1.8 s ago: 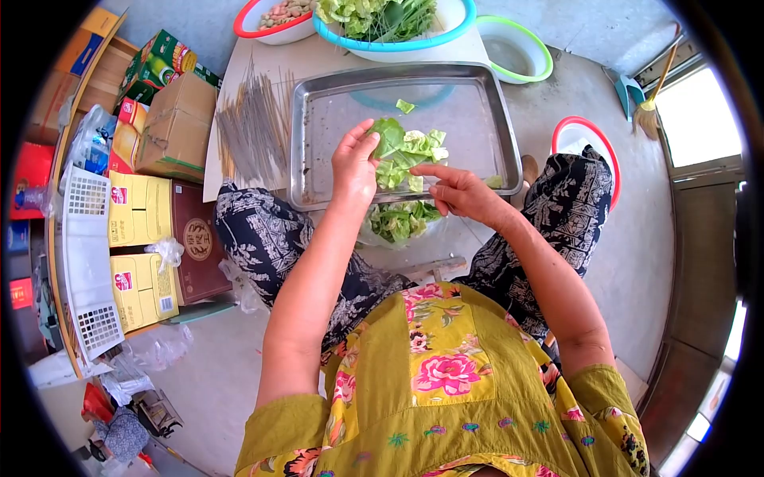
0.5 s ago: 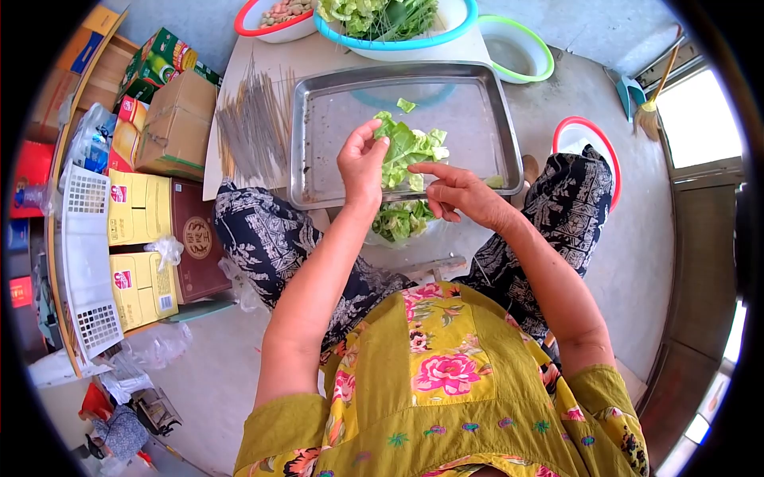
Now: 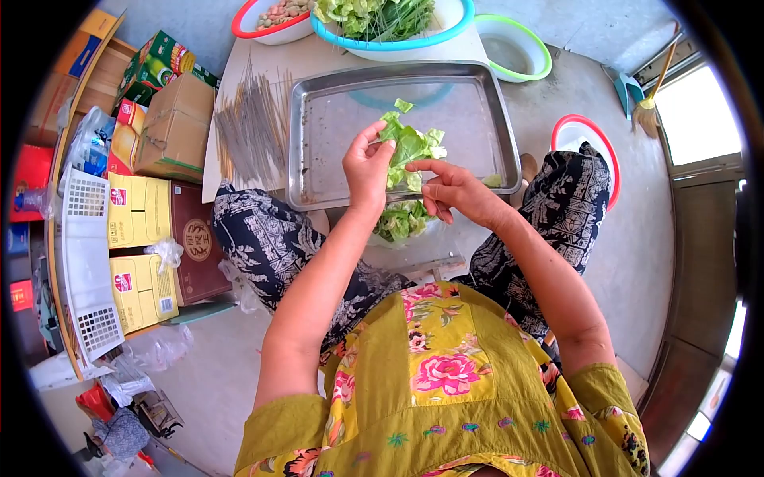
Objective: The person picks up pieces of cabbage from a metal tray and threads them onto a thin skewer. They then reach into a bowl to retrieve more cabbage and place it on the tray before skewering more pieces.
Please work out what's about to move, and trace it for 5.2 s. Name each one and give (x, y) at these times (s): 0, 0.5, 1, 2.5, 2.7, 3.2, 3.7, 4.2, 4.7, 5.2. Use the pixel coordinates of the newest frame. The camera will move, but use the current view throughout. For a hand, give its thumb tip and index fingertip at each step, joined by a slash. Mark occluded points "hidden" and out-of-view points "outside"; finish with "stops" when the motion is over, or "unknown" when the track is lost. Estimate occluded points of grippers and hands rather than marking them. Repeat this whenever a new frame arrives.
thin metal skewer: (427, 188) (425, 189) (434, 190) hidden hidden (413, 109) (419, 117) (427, 124) (430, 130) (433, 132)
green cabbage leaves: (402, 142) (393, 145) (405, 149) hidden (347, 147) (385, 161) (390, 159) (390, 160) (393, 159) (396, 157)
left hand: (393, 142)/(387, 126) (374, 132)/(372, 122) (389, 136)/(385, 125) unknown
right hand: (427, 188)/(408, 170) (424, 191)/(406, 174) (434, 194)/(416, 177) (423, 151)/(425, 147) (426, 137)/(429, 137) (407, 136)/(410, 134) (401, 139)/(403, 132) (400, 141)/(402, 143) (401, 139)/(403, 143) (405, 140)/(408, 142)

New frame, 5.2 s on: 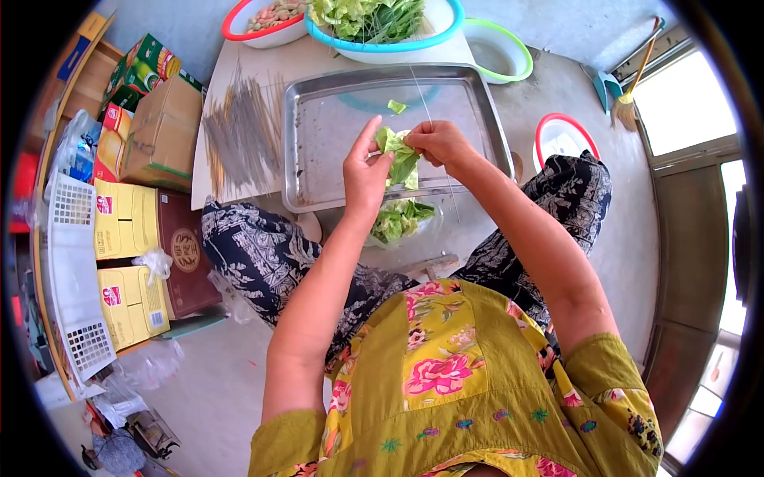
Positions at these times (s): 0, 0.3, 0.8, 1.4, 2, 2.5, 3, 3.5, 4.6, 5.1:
thin metal skewer: (433, 131) (434, 149) (419, 199) (416, 198) (414, 199) (412, 198) (412, 196) (417, 194) (423, 201) (421, 199)
green cabbage leaves: (398, 156) (401, 159) (366, 138) (371, 137) (372, 137) (371, 133) (372, 139) (377, 140) (385, 148) (386, 145)
left hand: (394, 153)/(386, 127) (389, 155)/(390, 141) (360, 138)/(352, 122) (365, 138)/(357, 122) (367, 138)/(359, 121) (369, 141)/(362, 122) (364, 140)/(357, 124) (366, 139)/(366, 126) (373, 146)/(374, 130) (373, 145)/(379, 129)
right hand: (405, 139)/(409, 141) (425, 136)/(424, 142) (435, 197)/(424, 202) (429, 196)/(419, 204) (427, 198)/(418, 205) (421, 193)/(411, 202) (420, 193)/(407, 197) (421, 194)/(409, 191) (419, 188)/(402, 167) (412, 183)/(395, 165)

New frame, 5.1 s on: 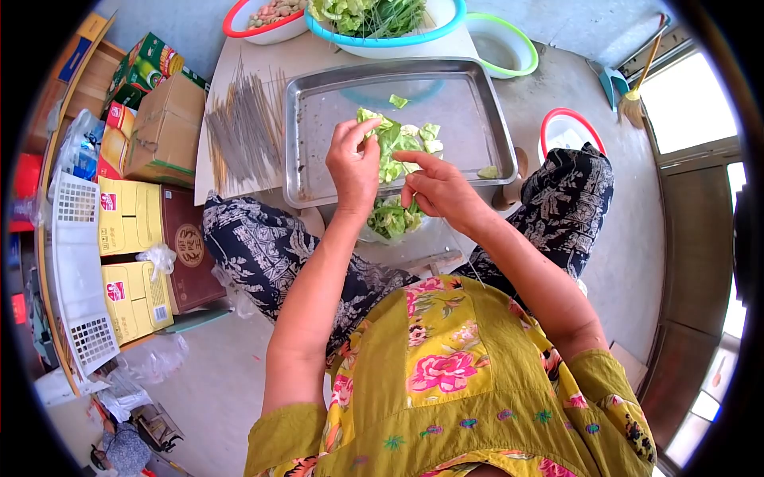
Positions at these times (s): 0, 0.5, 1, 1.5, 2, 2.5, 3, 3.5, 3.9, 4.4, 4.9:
thin metal skewer: (420, 194) (418, 192) (416, 189) (416, 185) (412, 180) (414, 180) (412, 183) (416, 181) (482, 166) (485, 175) (482, 162)
green cabbage leaves: (384, 140) (382, 142) (380, 144) (387, 146) (389, 145) (389, 137) (393, 148) (403, 147) (467, 131) (465, 144) (464, 137)
bunch of pale cabbage pieces: (381, 168) (381, 168) (381, 168) (381, 168) (381, 168) (381, 168) (381, 168) (381, 168) (381, 168) (375, 144) (367, 142)
left hand: (372, 140)/(378, 124) (357, 130)/(352, 114) (358, 131)/(353, 120) (367, 132)/(369, 123) (371, 132)/(372, 124) (391, 141)/(378, 119) (383, 132)/(382, 129) (398, 142)/(398, 138) (376, 155)/(375, 146) (361, 144)/(366, 140) (353, 135)/(354, 133)
right hand: (410, 178)/(394, 160) (416, 178)/(398, 161) (417, 180)/(398, 162) (420, 179)/(403, 158) (414, 172)/(404, 165) (416, 177)/(410, 178) (414, 182)/(409, 185) (416, 174)/(412, 178) (478, 157)/(472, 160) (477, 170)/(471, 174) (473, 157)/(470, 162)

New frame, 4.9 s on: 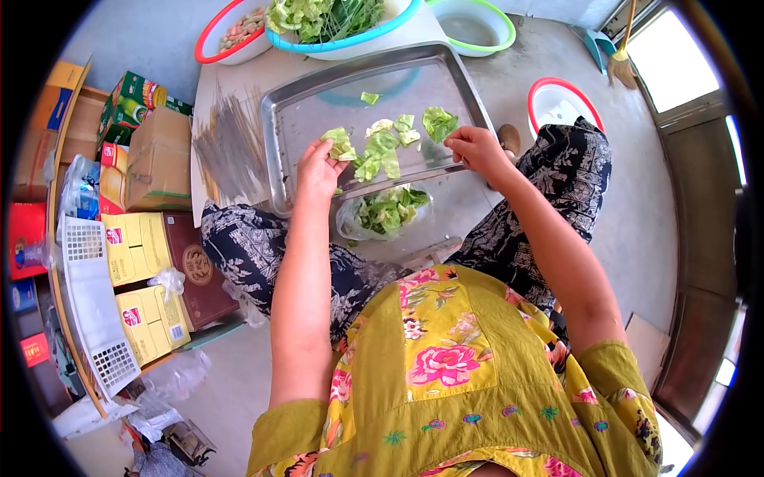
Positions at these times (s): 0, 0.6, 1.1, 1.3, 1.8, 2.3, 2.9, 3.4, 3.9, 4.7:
thin metal skewer: (454, 145) hidden hidden hidden (441, 156) hidden hidden hidden hidden hidden
green cabbage leaves: (438, 123) (409, 130) stops
bunch of pale cabbage pieces: (339, 144) (327, 143) (339, 154) (343, 155) (343, 149) (356, 149) (372, 153) (364, 156) (375, 154) (342, 146)
left hand: (328, 139)/(330, 137) (314, 142)/(315, 137) (326, 152)/(330, 148) (329, 153)/(334, 148) (330, 152)/(344, 143) (346, 150)/(349, 141) (357, 150)/(366, 146) (346, 147)/(365, 145) (367, 154)/(370, 141) (336, 145)/(335, 139)
right hand: (449, 142)/(447, 147) (401, 129)/(400, 127) (396, 129)/(398, 128) (380, 119)/(384, 116) (366, 159)/(356, 153) (374, 134)/(372, 122) (378, 121)/(379, 123) (378, 164)/(374, 159) (389, 135)/(392, 133) (422, 143)/(421, 142)

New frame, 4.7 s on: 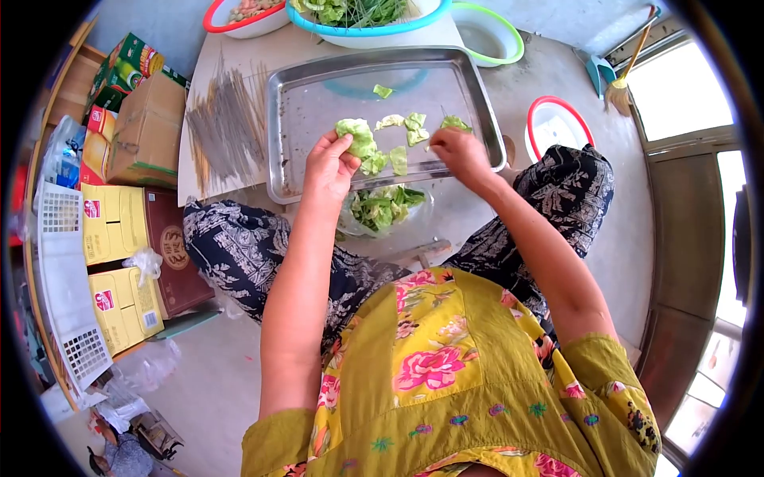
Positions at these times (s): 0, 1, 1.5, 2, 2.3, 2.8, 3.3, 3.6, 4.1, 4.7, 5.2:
thin metal skewer: hidden hidden hidden hidden (470, 160) (445, 177) (424, 196) (422, 195) (419, 196) (410, 196) (411, 195)
green cabbage leaves: (455, 125) (455, 125) (455, 125) (455, 125) (455, 125) (416, 145) (390, 167) (388, 166) (388, 166) (380, 162) (378, 166)
bunch of pale cabbage pieces: (356, 137) (372, 145) (381, 143) (371, 144) (364, 136) (350, 128) stops
left hand: (349, 135)/(348, 129) (366, 141)/(368, 133) (367, 135)/(376, 133) (368, 141)/(366, 134) (359, 132)/(357, 128) (341, 125)/(339, 125) (341, 121)/(338, 122) (340, 120)/(338, 118) (342, 120)/(338, 118) (348, 123)/(343, 121) (342, 124)/(339, 122)
right hand: (435, 146)/(434, 144) (394, 139)/(391, 137) (392, 122)/(393, 121) (435, 108)/(438, 102) (469, 155)/(476, 156) (455, 183)/(448, 181) (432, 199)/(426, 198) (428, 198)/(423, 199) (426, 199)/(419, 200) (411, 195)/(405, 195) (415, 197)/(409, 195)

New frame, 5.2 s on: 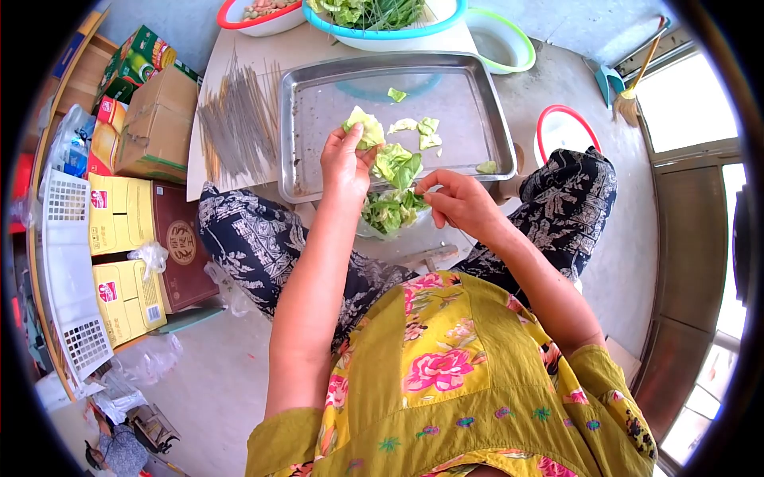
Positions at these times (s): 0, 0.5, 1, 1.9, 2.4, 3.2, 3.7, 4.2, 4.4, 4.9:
thin metal skewer: (424, 197) (428, 195) (424, 192) (415, 192) (416, 195) (420, 197) (421, 194) (415, 189) stops
right hand: (428, 199)/(423, 197) (433, 199)/(427, 194) (427, 196)/(420, 192) (420, 196)/(414, 191) (422, 201)/(414, 194) (424, 201)/(413, 190) (424, 196)/(412, 184) (417, 192)/(409, 187) (418, 187)/(412, 184) (415, 185)/(407, 184)

